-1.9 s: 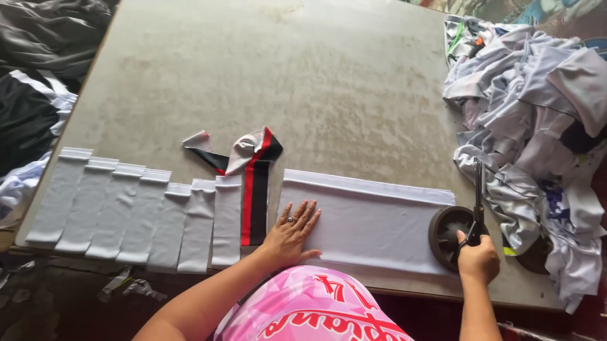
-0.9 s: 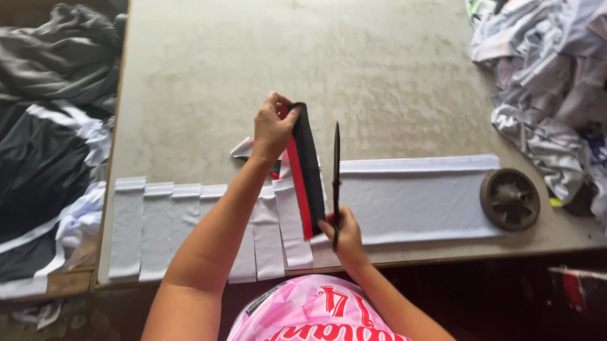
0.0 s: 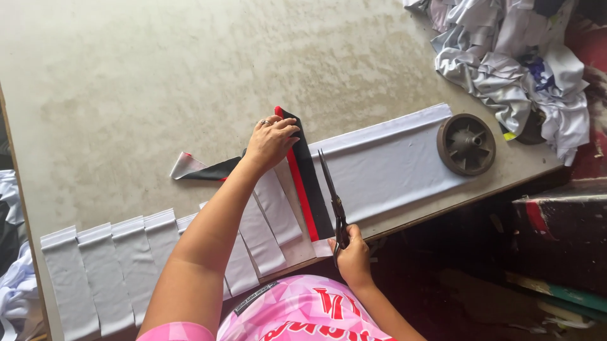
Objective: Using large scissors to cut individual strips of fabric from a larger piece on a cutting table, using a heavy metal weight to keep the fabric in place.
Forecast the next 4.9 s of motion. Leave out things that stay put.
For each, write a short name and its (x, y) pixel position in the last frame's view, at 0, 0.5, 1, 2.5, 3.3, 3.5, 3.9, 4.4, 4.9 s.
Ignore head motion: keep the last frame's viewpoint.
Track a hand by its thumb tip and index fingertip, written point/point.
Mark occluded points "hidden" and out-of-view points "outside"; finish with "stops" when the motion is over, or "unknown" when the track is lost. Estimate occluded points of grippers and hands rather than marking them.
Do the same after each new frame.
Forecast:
large black scissors: (337, 205) (337, 202) (335, 201) (342, 260) (342, 256) (341, 251) (340, 251) (338, 242) (333, 224)
left hand: (297, 139)/(297, 131) (293, 146)/(292, 126) (292, 146)/(293, 123) (325, 230)/(311, 181) stops
right hand: (330, 242)/(342, 235) (330, 237)/(341, 232) (329, 236)/(342, 228) (345, 298)/(352, 306) (345, 290)/(354, 308) (344, 283)/(356, 299) (340, 285)/(360, 301) (336, 271)/(359, 288) (333, 253)/(348, 271)

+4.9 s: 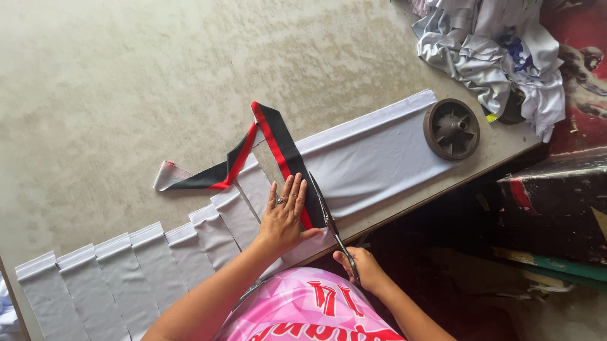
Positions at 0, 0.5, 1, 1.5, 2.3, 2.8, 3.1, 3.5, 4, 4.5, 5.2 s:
large black scissors: (331, 223) (331, 220) (327, 212) (324, 202) (321, 191) (322, 188) (335, 188) (350, 199) (341, 184) (360, 199) (358, 198)
black and red fabric band: (286, 156) (284, 150) (285, 149) (285, 148) (285, 146) (285, 146) (286, 159) (292, 177) (309, 162) (318, 161) (319, 159)
white fabric strip: hidden hidden hidden hidden hidden hidden (308, 202) (292, 189) stops
left hand: (322, 232)/(304, 182) (317, 209)/(297, 163) (317, 210)/(297, 163) (318, 210)/(296, 162) (319, 211)/(298, 161) (319, 212)/(299, 161) (319, 226)/(299, 176) (276, 158)/(268, 156) (298, 139)/(300, 119) (306, 142)/(307, 125) (305, 142)/(304, 122)
right hand: (333, 252)/(350, 268) (333, 252)/(350, 269) (327, 242)/(349, 260) (324, 226)/(336, 246) (320, 212)/(336, 235) (320, 206)/(335, 230) (336, 217)/(348, 232) (355, 224)/(352, 213) (328, 221)/(334, 217) (359, 232)/(362, 223) (357, 231)/(361, 224)

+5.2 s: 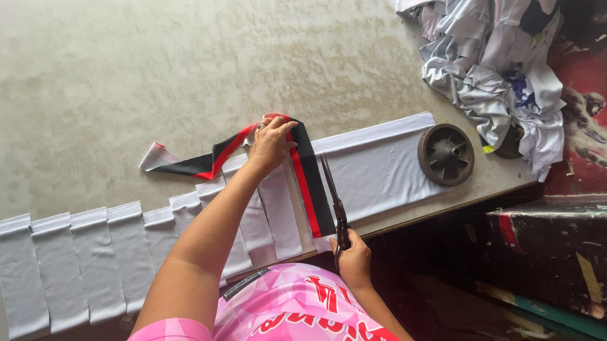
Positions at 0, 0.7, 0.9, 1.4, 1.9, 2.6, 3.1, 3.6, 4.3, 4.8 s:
large black scissors: (339, 208) (368, 270) (366, 284) (343, 256) (343, 254) (340, 242) (337, 232) (335, 224) (330, 209) (330, 201)
black and red fabric band: (305, 163) (304, 158) (305, 159) (304, 158) (304, 159) (303, 159) (302, 159) (302, 160) (303, 149) (301, 147)
left hand: (294, 145)/(296, 125) (330, 229)/(319, 181) (330, 229)/(318, 181) (329, 230)/(317, 181) (329, 230)/(317, 181) (328, 230)/(317, 181) (327, 231)/(316, 180) (327, 231)/(316, 181) (322, 207)/(308, 159) (322, 206)/(309, 158)
right hand: (332, 241)/(338, 234) (378, 315)/(373, 316) (385, 327)/(381, 333) (348, 288)/(354, 304) (347, 289)/(358, 306) (341, 270)/(353, 288) (339, 264)/(355, 282) (332, 250)/(352, 270) (329, 232)/(336, 254) (328, 223)/(339, 248)

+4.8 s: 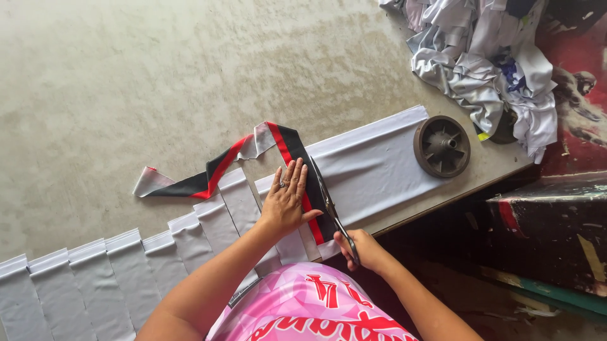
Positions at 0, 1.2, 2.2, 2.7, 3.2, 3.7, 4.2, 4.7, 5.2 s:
large black scissors: (331, 208) (327, 195) (358, 198) (341, 201) (360, 203) (362, 202) (363, 203) (392, 263) (372, 255)
black and red fabric band: (297, 156) (296, 154) (294, 177) (316, 168) (323, 163) (324, 159) (324, 157) stops
left hand: (324, 214)/(305, 168) (324, 214)/(306, 167) (277, 151)/(268, 152) (303, 142)/(308, 125) (310, 146)/(315, 126) (316, 146)/(315, 120) (314, 143)/(315, 117) (356, 227)/(339, 181) (356, 226)/(339, 179)
right hand: (331, 231)/(344, 254) (326, 215)/(342, 238) (366, 225)/(359, 216) (337, 237)/(339, 232) (356, 238)/(361, 236) (355, 235)/(361, 237) (355, 235)/(362, 238) (410, 301)/(402, 304) (389, 297)/(391, 302)

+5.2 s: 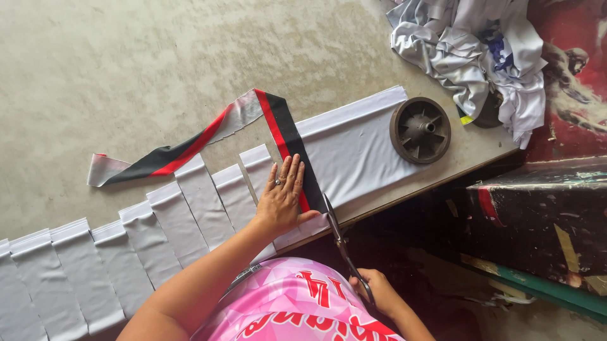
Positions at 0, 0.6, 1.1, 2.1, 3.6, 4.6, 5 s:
large black scissors: (341, 242) (340, 240) (337, 230) (331, 216) (323, 191) (323, 191) (339, 219)
black and red fabric band: (286, 136) (286, 136) (284, 137) (284, 137) (281, 128) stops
left hand: (321, 214)/(303, 164) (322, 214)/(302, 165) (321, 214)/(302, 165) (320, 215)/(302, 165) (314, 191)/(292, 141) (313, 191)/(292, 141) (315, 189)/(297, 138)
right hand: (356, 286)/(357, 291) (344, 279)/(360, 291) (341, 264)/(355, 277) (336, 248)/(350, 267) (324, 216)/(342, 236) (336, 213)/(340, 238) (356, 250)/(359, 269)

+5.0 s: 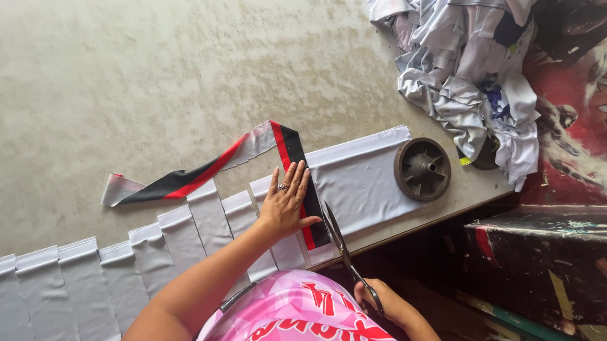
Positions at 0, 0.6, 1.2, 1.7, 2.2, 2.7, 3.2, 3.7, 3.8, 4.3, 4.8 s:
large black scissors: (343, 251) (345, 253) (343, 251) (343, 254) (338, 242) (325, 215) (325, 212) (335, 236) (329, 223) (324, 211) (325, 210)
left hand: (322, 220)/(308, 170) (324, 217)/(316, 172) (277, 165)/(303, 142) (309, 201)/(307, 169) (317, 218)/(302, 174) (316, 219)/(301, 173) (318, 219)/(301, 173) (318, 215)/(303, 169) stops
right hand: (360, 284)/(361, 303) (358, 288)/(366, 304) (356, 289)/(367, 303) (355, 292)/(367, 305) (350, 273)/(355, 295) (327, 239)/(338, 257) (328, 236)/(334, 260) (345, 264)/(349, 285) (334, 251)/(335, 262) (328, 232)/(335, 257) (323, 235)/(335, 259)

